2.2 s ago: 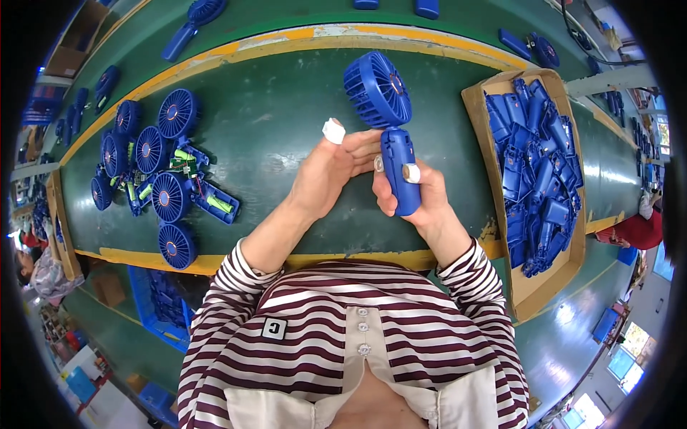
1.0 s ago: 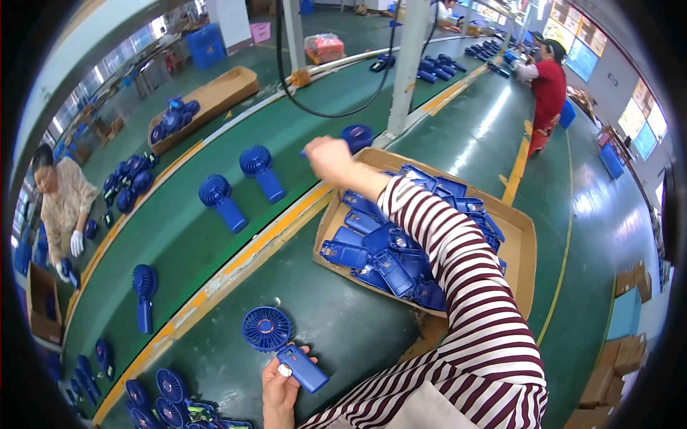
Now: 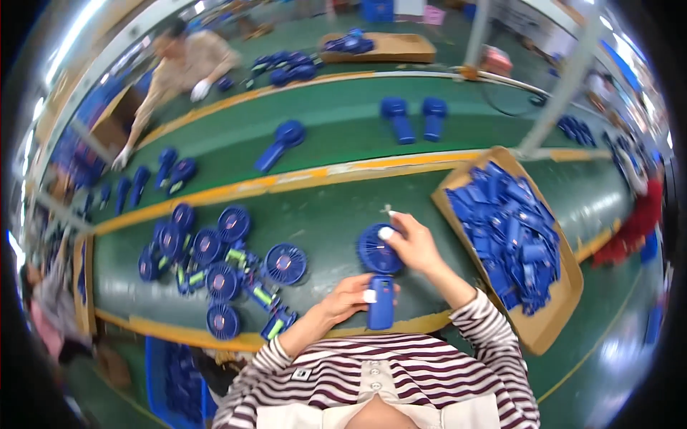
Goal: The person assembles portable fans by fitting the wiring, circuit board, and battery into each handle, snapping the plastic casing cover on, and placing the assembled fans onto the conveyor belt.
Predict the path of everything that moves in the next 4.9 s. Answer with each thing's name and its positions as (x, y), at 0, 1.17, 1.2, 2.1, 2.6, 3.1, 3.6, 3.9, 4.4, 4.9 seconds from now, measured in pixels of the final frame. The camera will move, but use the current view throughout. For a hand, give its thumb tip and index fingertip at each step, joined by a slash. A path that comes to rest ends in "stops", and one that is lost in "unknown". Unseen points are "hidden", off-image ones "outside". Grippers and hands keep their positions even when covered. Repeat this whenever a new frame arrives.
blue handheld fan: (380, 272) (370, 244) (365, 243) (365, 249) stops
blue plastic handle cover: (381, 302) (373, 258) (372, 255) (384, 225) stops
left hand: (375, 295)/(390, 279) (377, 267)/(381, 250) (375, 262)/(377, 246) (359, 254)/(370, 257) (357, 258)/(369, 258) (353, 252)/(366, 254) (356, 253)/(367, 255) (356, 252)/(367, 255) (357, 252)/(369, 256) (365, 259)/(371, 260)
right hand: (384, 234)/(388, 219) (385, 209)/(390, 201) (382, 221)/(390, 208) (385, 264)/(380, 258) (386, 259)/(378, 254) (386, 254)/(379, 249) (387, 259)/(380, 252) (387, 259)/(379, 252) (385, 263)/(377, 255) (380, 266)/(379, 261)

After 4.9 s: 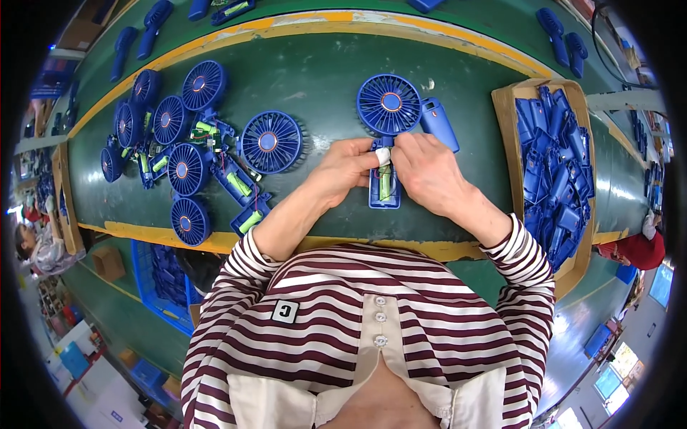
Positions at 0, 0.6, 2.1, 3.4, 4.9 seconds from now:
blue fan with open handle: hidden hidden hidden (310, 5) (268, 91)
left hand: (385, 152)/(392, 154) (384, 153)/(392, 155) (386, 171)/(394, 156) (399, 152)/(403, 148) (391, 151)/(398, 144)
right hand: (404, 168)/(404, 162) (404, 169)/(403, 162) (405, 172)/(404, 164) (296, 41)/(294, 31) (427, 172)/(429, 146)

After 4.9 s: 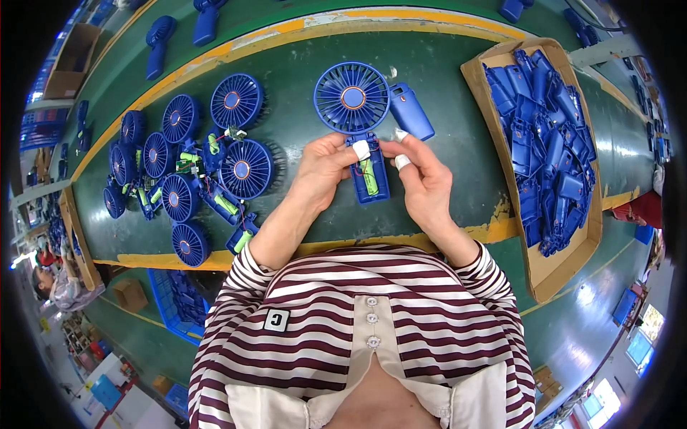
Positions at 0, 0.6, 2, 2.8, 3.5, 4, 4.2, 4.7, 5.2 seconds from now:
blue handheld fan: (359, 129) (361, 131) (368, 145) (344, 125) (349, 125) (353, 128) (353, 133) stops
left hand: (362, 148)/(369, 139) (365, 151)/(371, 139) (370, 158)/(387, 152) (356, 144)/(358, 127) (358, 148)/(358, 130) (357, 147)/(361, 136) (353, 145)/(363, 140) (353, 144)/(365, 142) (350, 138)/(365, 142)
right hand: (403, 163)/(399, 135) (407, 165)/(408, 131) (377, 108)/(385, 89) (382, 146)/(377, 138) (385, 142)/(385, 134) (389, 151)/(380, 140) (393, 150)/(383, 140) (412, 137)/(418, 109) (415, 143)/(426, 110)

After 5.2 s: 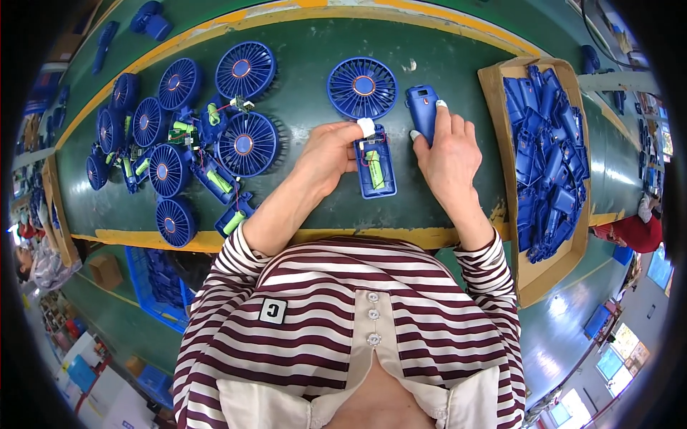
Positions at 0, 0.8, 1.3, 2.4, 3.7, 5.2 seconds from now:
blue handheld fan: (368, 123) (369, 120) (370, 118) (365, 111) (366, 86) outside
blue plastic handle cover: (425, 114) (377, 158) (376, 156) (381, 154) (388, 127) hidden
blue fan with open handle: (238, 87) (238, 87) (238, 87) (238, 87) (238, 87) (420, 105)
left hand: (362, 125)/(375, 130) (350, 108)/(378, 120) (353, 109)/(378, 122) (368, 118)/(383, 119) (367, 115)/(373, 97) (369, 114)/(388, 94)
right hand: (424, 138)/(442, 107) (377, 184)/(394, 140) (376, 179)/(393, 137) (375, 161)/(379, 152) (373, 124)/(375, 115) (437, 121)/(463, 84)

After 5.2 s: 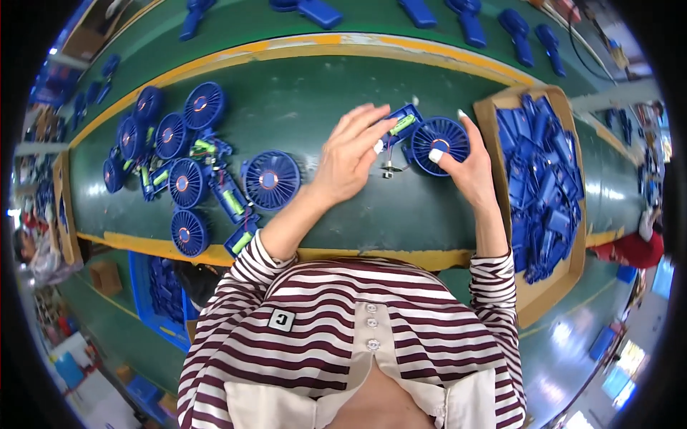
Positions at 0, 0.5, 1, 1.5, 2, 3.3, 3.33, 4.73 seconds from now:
blue fan with open handle: (421, 137) (446, 143) (446, 140) (423, 167) (402, 167) (389, 158) stops
left hand: (376, 145)/(393, 127) (382, 172)/(404, 142) (399, 180)/(395, 168) (394, 185)/(395, 172) (400, 187)/(403, 175) (378, 157)/(392, 163) (376, 153)/(390, 160) (375, 147)/(390, 154)
right hand: (436, 152)/(461, 118) (466, 142)/(494, 117) (485, 130)/(489, 109) (458, 151)/(460, 118) (426, 149)/(422, 121) (400, 186)/(402, 178) (400, 188)/(401, 180) (414, 165)/(407, 158)

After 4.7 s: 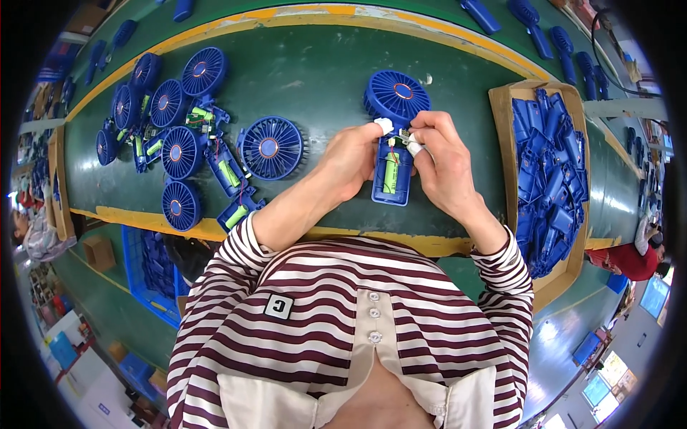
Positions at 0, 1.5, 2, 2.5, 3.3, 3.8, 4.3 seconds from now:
left hand: (383, 123)/(398, 132) (393, 153)/(399, 154) (389, 143)/(398, 144) (387, 145)/(390, 151) (393, 143)/(397, 145) (394, 137)/(397, 138) (393, 140)/(398, 132)
right hand: (424, 145)/(417, 137) (409, 170)/(405, 150) (408, 157)/(408, 150) (408, 154)/(408, 149) (407, 155)/(411, 152) (426, 159)/(430, 128) (425, 164)/(428, 130)

